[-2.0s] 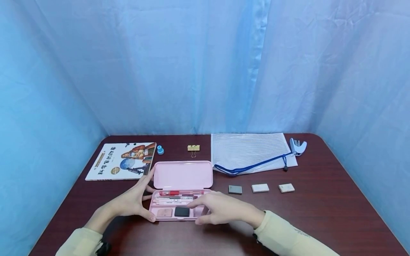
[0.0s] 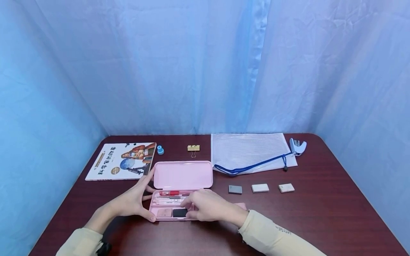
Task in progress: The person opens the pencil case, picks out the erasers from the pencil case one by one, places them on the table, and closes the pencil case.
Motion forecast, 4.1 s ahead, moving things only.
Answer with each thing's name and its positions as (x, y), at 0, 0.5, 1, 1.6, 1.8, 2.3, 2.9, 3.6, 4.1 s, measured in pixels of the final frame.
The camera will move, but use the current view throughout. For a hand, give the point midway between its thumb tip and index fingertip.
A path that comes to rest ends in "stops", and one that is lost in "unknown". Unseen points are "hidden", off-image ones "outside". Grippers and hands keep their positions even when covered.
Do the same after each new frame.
black eraser: (180, 213) (180, 214) (181, 214) (182, 213) (187, 212) (227, 203) (263, 205) stops
right hand: (187, 211) (188, 216) (187, 215) (189, 210) (194, 207) (233, 199) (268, 200) (270, 196) (269, 188)

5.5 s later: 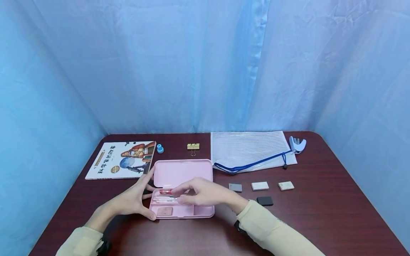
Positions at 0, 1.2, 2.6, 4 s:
right hand: (179, 196) (174, 211) (170, 212) (172, 208)

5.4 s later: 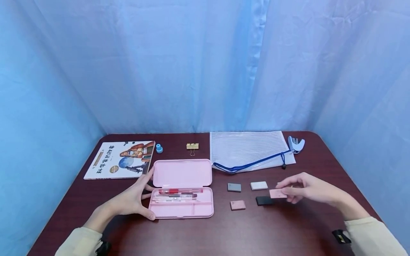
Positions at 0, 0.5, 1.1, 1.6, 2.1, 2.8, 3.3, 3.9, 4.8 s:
pink pencil case: (182, 190) (182, 190) (182, 190) (182, 190) (182, 190) (181, 200) (180, 201) stops
pink eraser: (277, 193) (289, 201) stops
left hand: (161, 188) (161, 187) (161, 188) (160, 186) (158, 186) (159, 194) (157, 190) (157, 194) (158, 195)
right hand: (282, 189) (293, 195) (295, 193) (290, 173) (238, 169) (213, 179) (209, 190) (207, 195) (207, 196)

